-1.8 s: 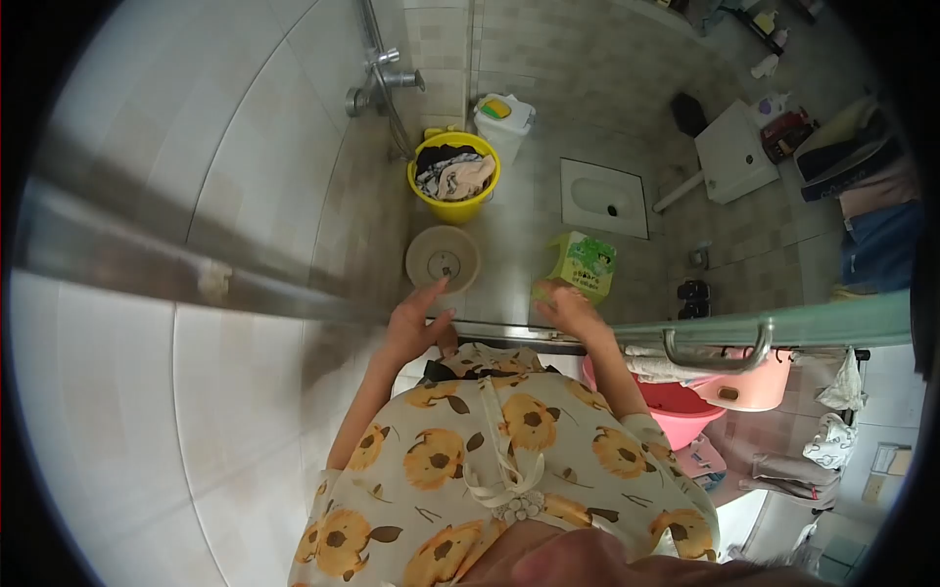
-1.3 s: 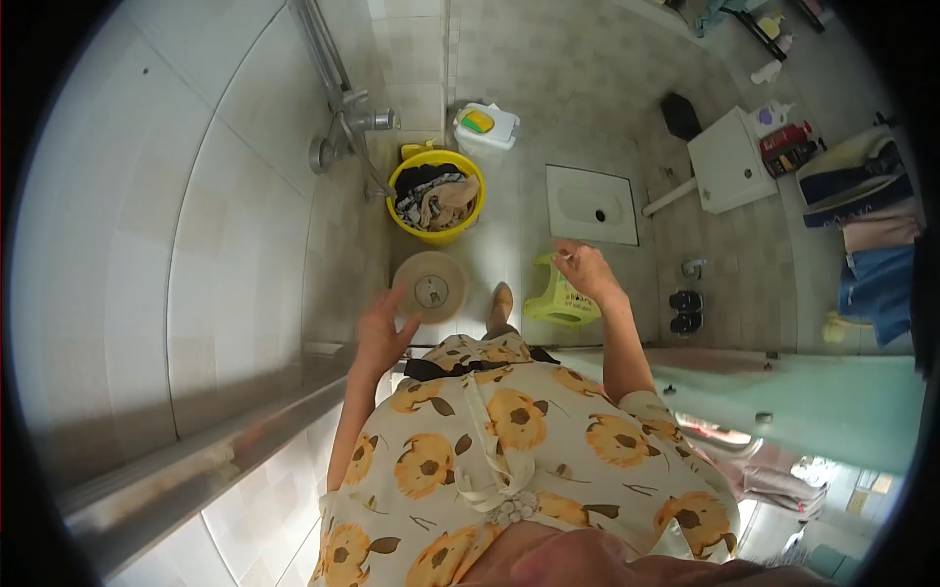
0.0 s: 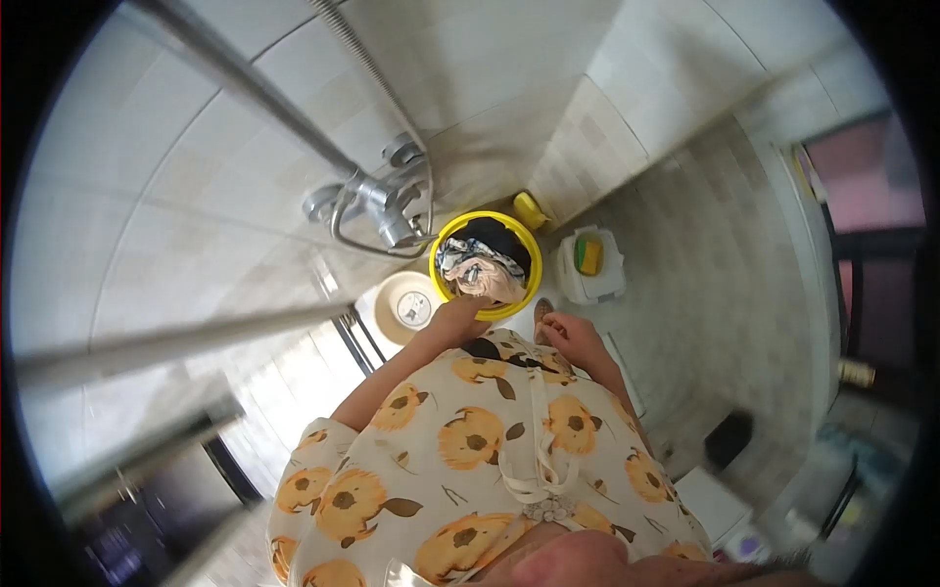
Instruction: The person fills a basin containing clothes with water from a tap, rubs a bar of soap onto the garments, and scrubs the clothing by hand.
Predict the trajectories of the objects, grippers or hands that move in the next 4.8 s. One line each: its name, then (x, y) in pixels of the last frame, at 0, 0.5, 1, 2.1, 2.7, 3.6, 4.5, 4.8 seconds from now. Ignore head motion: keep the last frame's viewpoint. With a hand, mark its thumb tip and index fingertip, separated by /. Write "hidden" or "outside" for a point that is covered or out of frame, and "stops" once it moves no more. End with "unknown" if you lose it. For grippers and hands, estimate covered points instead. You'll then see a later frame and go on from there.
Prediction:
left hand: (488, 325)/(488, 301) (518, 402)/(515, 396) (490, 443)/(489, 439) (451, 303)/(441, 310) (431, 301)/(426, 301) (415, 268)/(409, 263) (424, 259)/(416, 251) (421, 271)/(406, 262)
right hand: (547, 331)/(548, 320) (585, 347)/(584, 342) (568, 380)/(570, 381) (408, 243)/(416, 236) (414, 242)/(423, 231) (425, 230)/(428, 226) (427, 232)/(428, 227) (428, 239)/(427, 227)

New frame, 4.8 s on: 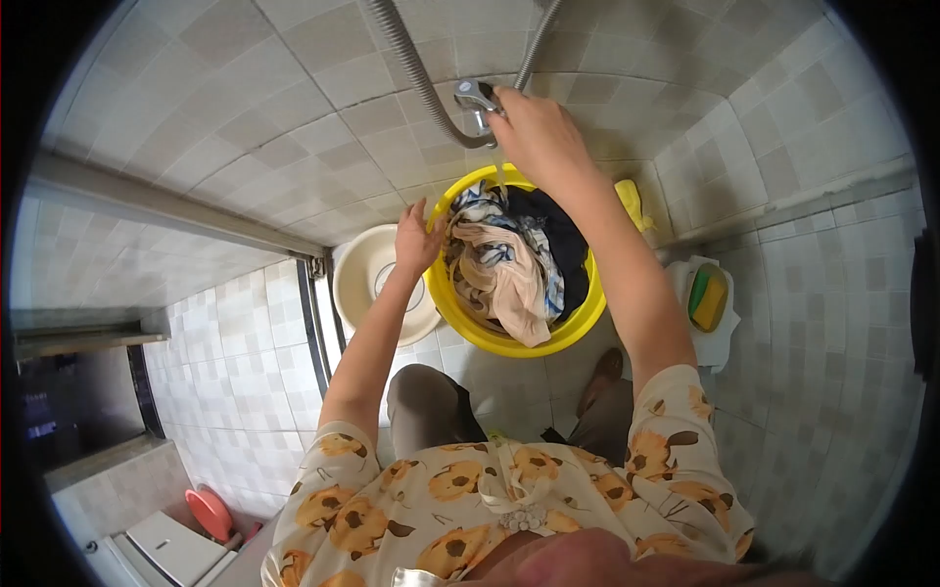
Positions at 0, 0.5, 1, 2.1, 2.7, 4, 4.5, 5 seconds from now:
left hand: (440, 217)/(421, 195) (470, 254)/(458, 227) (494, 279)/(485, 249) (474, 281)/(478, 262) (524, 363)/(524, 346) (462, 308)/(466, 298) (468, 316)/(469, 312) (501, 317)/(494, 294)
right hand: (492, 117)/(497, 101) (503, 252)/(500, 226) (485, 439)/(488, 441) (581, 341)/(571, 335) (489, 429)/(490, 432) (479, 109)/(480, 98) (487, 103)/(478, 85) (508, 270)/(507, 231)

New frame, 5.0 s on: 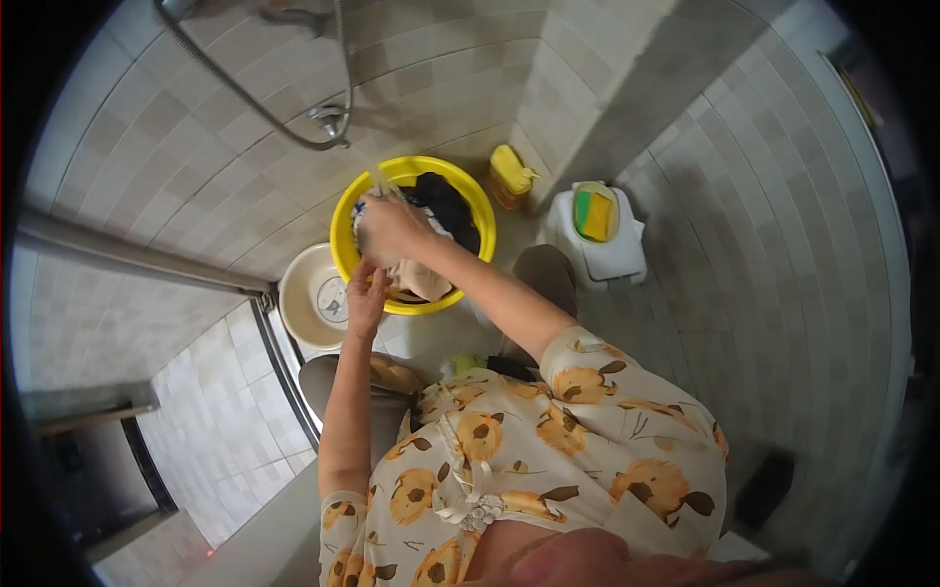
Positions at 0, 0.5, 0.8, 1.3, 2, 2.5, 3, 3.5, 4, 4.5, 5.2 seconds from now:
bundle of clothes: (421, 235) (421, 235) (421, 235) (421, 235) (421, 235) (421, 235) (421, 235) (413, 243) (416, 236) (420, 243) (434, 250)
white lidded container: (596, 235) (596, 235) (594, 241) (590, 241) (563, 238) (561, 227) (556, 219) stops
soap dish with soap and brush: (595, 213) (595, 213) (595, 213) (595, 213) (552, 229) (549, 222) (546, 212) stops
left hand: (385, 269)/(380, 256) (413, 280)/(406, 265) (444, 273)/(438, 255) (551, 231)/(547, 220) (541, 223)/(537, 250) (534, 214)/(540, 240) (542, 207)/(520, 215) (379, 275)/(368, 270) (400, 266)/(393, 258) (412, 252)/(401, 239) (403, 251)/(396, 238)
right hand: (374, 227)/(367, 200) (528, 210)/(534, 194) (618, 256)/(636, 255) (634, 202)/(632, 210) (564, 171)/(565, 181) (543, 164)/(544, 169) (541, 170)/(538, 153) (454, 267)/(436, 239) (445, 261)/(405, 255) (411, 261)/(411, 252) (431, 241)/(440, 245)

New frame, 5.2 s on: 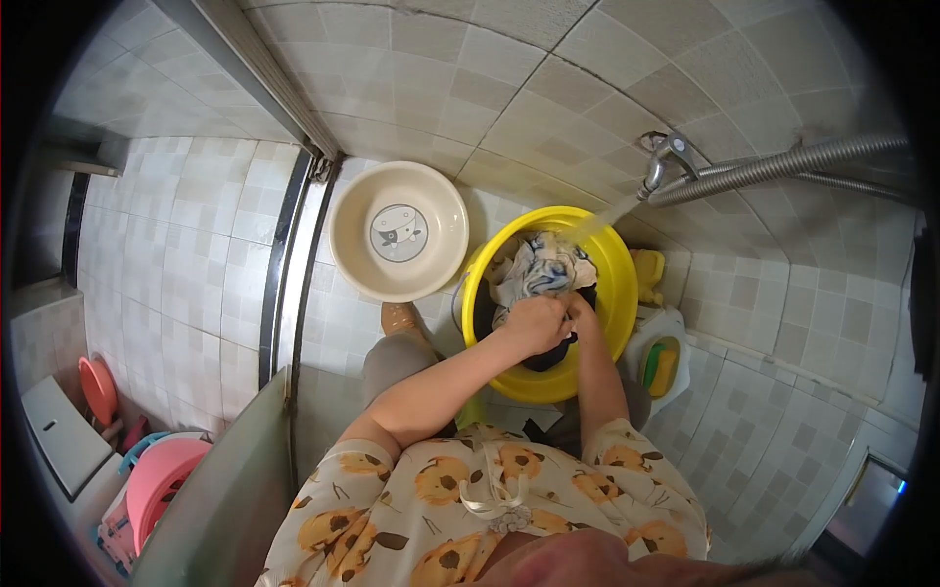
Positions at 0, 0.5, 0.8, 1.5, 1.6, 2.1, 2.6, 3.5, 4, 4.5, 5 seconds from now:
bundle of clothes: (536, 282) (529, 277) (531, 267) (534, 264) (530, 262) (533, 271) (545, 274) (535, 272) (532, 268) (540, 278) (533, 276)
left hand: (566, 327)/(565, 300) (555, 321)/(550, 299) (550, 314)/(543, 294) (554, 310)/(544, 294) (554, 298)/(545, 282) (552, 304)/(542, 290) (558, 310)/(548, 295) (581, 332)/(571, 315) (566, 319)/(558, 298) (535, 302)/(528, 282) (515, 378)/(519, 336)
right hand: (552, 286)/(549, 289) (540, 264)/(546, 238) (558, 245)/(565, 242) (533, 281)/(535, 272) (511, 276)/(503, 251) (521, 244)/(522, 236) (583, 264)/(598, 276) (573, 261)/(592, 244) (526, 269)/(533, 242) (591, 301)/(593, 290) (591, 310)/(592, 305)

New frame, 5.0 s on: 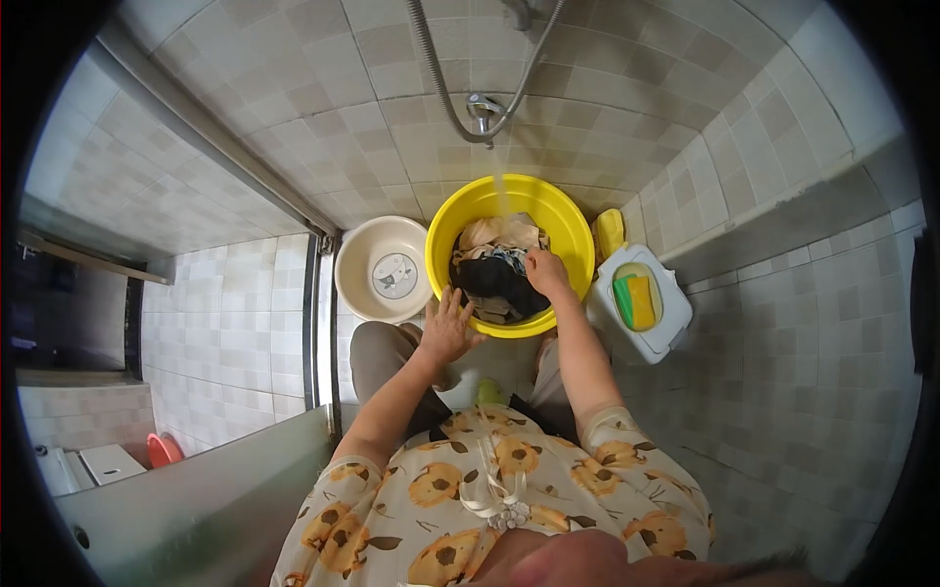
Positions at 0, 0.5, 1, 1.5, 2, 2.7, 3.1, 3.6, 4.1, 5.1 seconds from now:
right hand: (526, 259)/(530, 258) (532, 273)/(536, 267) stops

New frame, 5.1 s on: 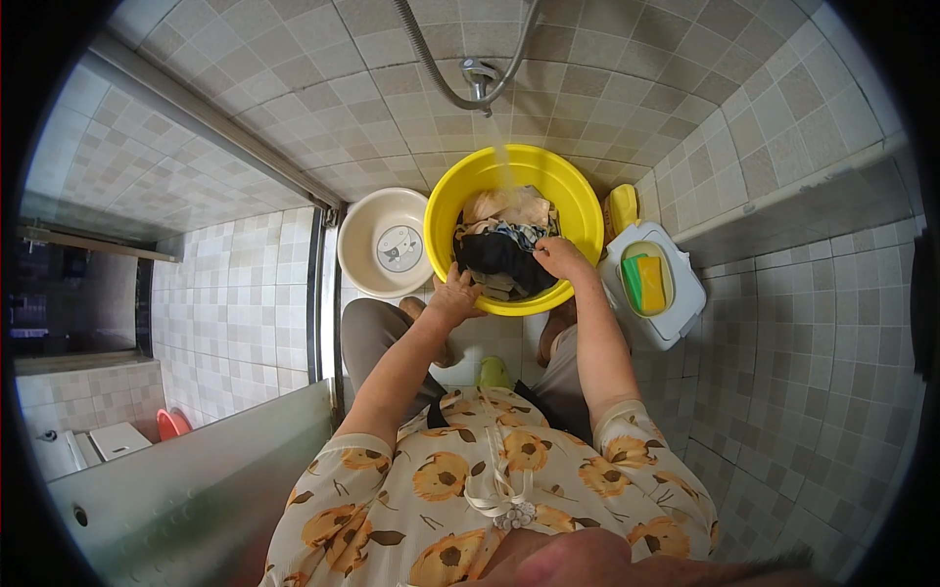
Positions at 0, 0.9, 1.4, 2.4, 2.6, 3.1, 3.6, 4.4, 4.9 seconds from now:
bundle of clothes: (505, 241) (506, 242) (506, 242) (505, 242) (506, 242) (500, 234) (498, 227) (499, 227) (490, 223)
left hand: (483, 316)/(480, 289) (482, 316)/(479, 288) (482, 315)/(479, 288) (482, 317)/(480, 288) (483, 317)/(482, 286) (494, 256)/(492, 227) (502, 261)/(496, 250) (490, 252)/(485, 242) (498, 248)/(492, 233)
right hand: (537, 254)/(538, 248) (538, 254)/(541, 249) (538, 254)/(540, 249) (537, 255)/(539, 249) (535, 255)/(537, 243) (515, 245)/(520, 213) (499, 240)/(485, 214) (523, 245)/(533, 252) (497, 231)/(476, 201)

